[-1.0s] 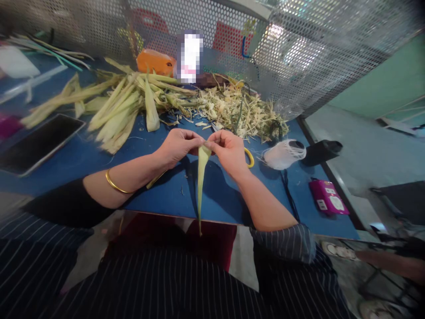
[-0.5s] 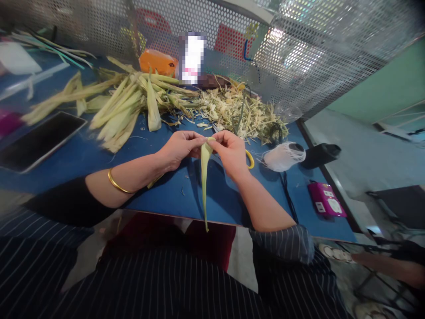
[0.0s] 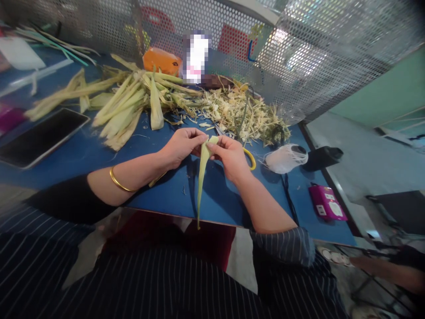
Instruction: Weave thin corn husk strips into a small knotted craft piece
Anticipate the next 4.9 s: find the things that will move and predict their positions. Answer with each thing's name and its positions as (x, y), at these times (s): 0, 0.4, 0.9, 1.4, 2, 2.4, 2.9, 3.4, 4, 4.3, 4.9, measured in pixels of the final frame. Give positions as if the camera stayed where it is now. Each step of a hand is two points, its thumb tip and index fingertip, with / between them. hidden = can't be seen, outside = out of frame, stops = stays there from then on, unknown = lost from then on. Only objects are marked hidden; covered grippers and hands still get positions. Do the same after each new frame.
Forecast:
tapered pale green corn husk: (203, 167) (205, 166) (204, 161) (209, 152) (204, 149) (205, 147) (214, 135) (214, 128) (216, 124) (214, 119) (231, 88)
left hand: (209, 138)/(207, 142) (209, 139)/(204, 142) (205, 136)/(201, 140) (212, 138)/(208, 143) (206, 136)/(203, 139) (202, 133)/(200, 136) (209, 138)/(205, 144) (203, 136)/(200, 140) (208, 136)/(203, 142) (205, 134)/(201, 139) (197, 130)/(194, 135)
right hand: (206, 143)/(211, 144) (211, 141)/(214, 143) (206, 146)/(213, 149) (207, 143)/(214, 146) (200, 149)/(207, 151) (198, 151)/(206, 152) (205, 146)/(212, 150) (203, 149)/(211, 153) (206, 146)/(213, 151) (203, 149)/(209, 153) (224, 150)/(220, 155)

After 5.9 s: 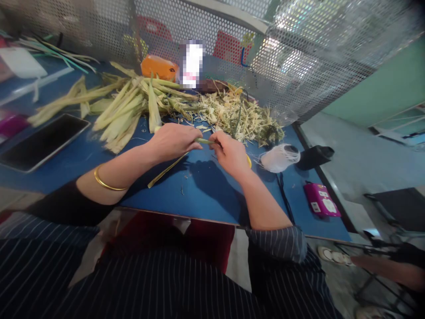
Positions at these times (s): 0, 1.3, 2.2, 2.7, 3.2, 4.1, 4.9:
scissors with red and yellow handles: (249, 161) (249, 161) (249, 161) (249, 161) (229, 145) (240, 133) (240, 135)
tapered pale green corn husk: (205, 141) (206, 148) (206, 141) (200, 128) (196, 123) (199, 119) (199, 118)
left hand: (201, 146)/(201, 143) (210, 158)/(204, 162) (203, 149)/(203, 153) (199, 138)/(198, 141) (195, 129)/(193, 133) (191, 127)/(189, 133) (192, 126)/(189, 133)
right hand: (214, 146)/(209, 145) (230, 126)/(228, 131) (241, 127)/(243, 133) (239, 140)/(240, 141) (233, 152)/(229, 141) (231, 139)/(240, 129) (238, 137)/(239, 131)

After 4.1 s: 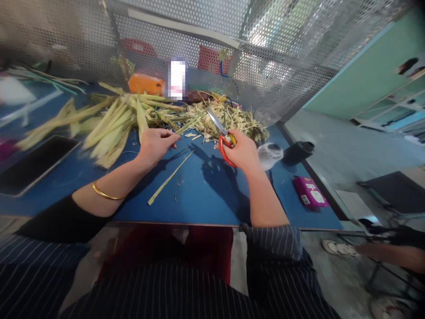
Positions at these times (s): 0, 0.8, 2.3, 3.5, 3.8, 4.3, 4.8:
scissors with red and yellow handles: (224, 138) (225, 140) (226, 139) (215, 158) (219, 165) stops
tapered pale green corn husk: (185, 128) (186, 128) (183, 128) (180, 133) (186, 142) (181, 173) (162, 184)
short broad pale corn husk: (142, 121) (142, 121) (142, 121) (142, 121) (142, 121) (142, 121) (133, 111)
left hand: (179, 136)/(178, 142) (180, 136)/(178, 142) (178, 134)/(178, 140) (183, 136)/(187, 142) (191, 147)/(194, 154) (166, 131)/(155, 144) (142, 136)/(142, 132)
right hand: (218, 144)/(225, 134) (224, 142)/(225, 136) (226, 132)/(217, 137) (217, 158)/(223, 155) (207, 150)/(207, 148) (200, 149)/(202, 154) (186, 165)/(188, 165)

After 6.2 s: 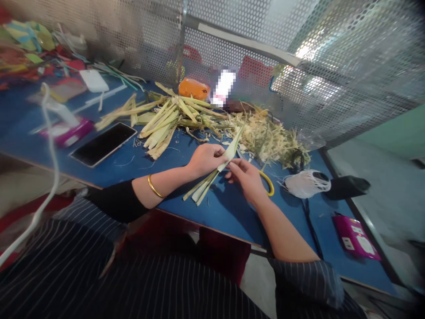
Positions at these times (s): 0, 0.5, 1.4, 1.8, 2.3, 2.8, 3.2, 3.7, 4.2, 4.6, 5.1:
short broad pale corn husk: (230, 151) (231, 145) (225, 155) (224, 156) (221, 151) (195, 131) stops
long yellow-green corn husk: hidden hidden hidden hidden (171, 100) (184, 97) (201, 108) (203, 127) (189, 108) hidden hidden
thin corn husk strip: hidden hidden hidden hidden hidden hidden hidden hidden (252, 104) (251, 142) (246, 153)
left hand: (226, 158)/(224, 162) (231, 153)/(228, 156) (161, 126)/(162, 124) (158, 116)/(157, 117) (162, 94)/(163, 100) (176, 101)/(174, 100) (194, 116)/(198, 114) (198, 121)/(194, 126) (177, 102)/(176, 105) (224, 123)/(221, 123) (241, 157)/(234, 165)
right hand: (229, 163)/(228, 165) (228, 155)/(232, 162) (228, 162)/(230, 168) (228, 163)/(230, 168) (226, 159)/(227, 165) (200, 114)/(204, 109) (205, 99)/(216, 100) (222, 97)/(220, 107) (282, 98)/(266, 105) (272, 134)/(265, 140) (262, 142)/(259, 152)

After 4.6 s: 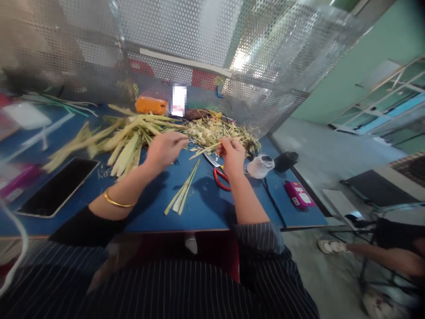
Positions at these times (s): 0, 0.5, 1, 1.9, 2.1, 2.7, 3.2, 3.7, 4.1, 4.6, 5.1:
scissors with red and yellow handles: (218, 172) (218, 172) (218, 172) (223, 171) (222, 169) (225, 166) (228, 169) (227, 164) (218, 169) (222, 171) (222, 171)
thin corn husk strip: (209, 148) (208, 158) (198, 153) (189, 147) (192, 148) (194, 151) (193, 147) (192, 150) (185, 160) (188, 142) (184, 145)
left hand: (182, 139)/(181, 138) (204, 162)/(201, 170) (191, 156)/(190, 162) (182, 150)/(182, 152) (185, 152)/(184, 154) (187, 155)/(187, 157) (184, 150)/(184, 152) (185, 152)/(185, 154) (194, 151)/(192, 152) (192, 148)/(187, 151) (188, 144)/(184, 148)
right hand: (222, 139)/(219, 144) (217, 147)/(217, 154) (236, 142)/(234, 146) (216, 177)/(221, 163) (215, 171)/(220, 161) (219, 163)/(220, 161) (220, 168)/(221, 165) (222, 158)/(222, 160) (219, 165)/(224, 164) (182, 166)/(184, 168) (187, 165)/(187, 165)

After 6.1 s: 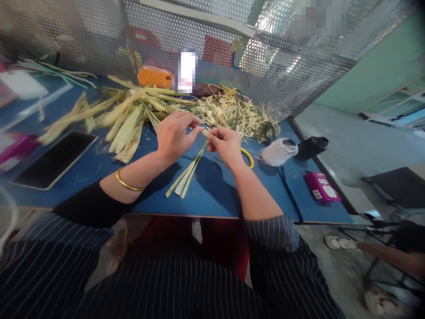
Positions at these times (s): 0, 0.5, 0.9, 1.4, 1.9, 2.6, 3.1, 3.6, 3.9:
scissors with red and yellow handles: (246, 156) (232, 154) (231, 141) (215, 143) (212, 143) (227, 146) (224, 165) stops
thin corn husk strip: (205, 129) (199, 129) (197, 122) (189, 115) (194, 121) (196, 120) (208, 136) (207, 132) (207, 139)
left hand: (203, 128)/(200, 127) (194, 129)/(194, 136) (193, 125)/(192, 130) (186, 117)/(186, 121) (192, 123)/(191, 127) (192, 124)/(194, 125) (205, 143)/(209, 133) (204, 123)/(202, 130) (210, 134)/(202, 142)
right hand: (206, 134)/(209, 139) (234, 156)/(239, 149) (233, 146)/(231, 138) (207, 148)/(211, 137) (203, 146)/(206, 140) (227, 146)/(231, 142) (210, 142)/(205, 142) (212, 137)/(211, 144) (204, 144)/(207, 153)

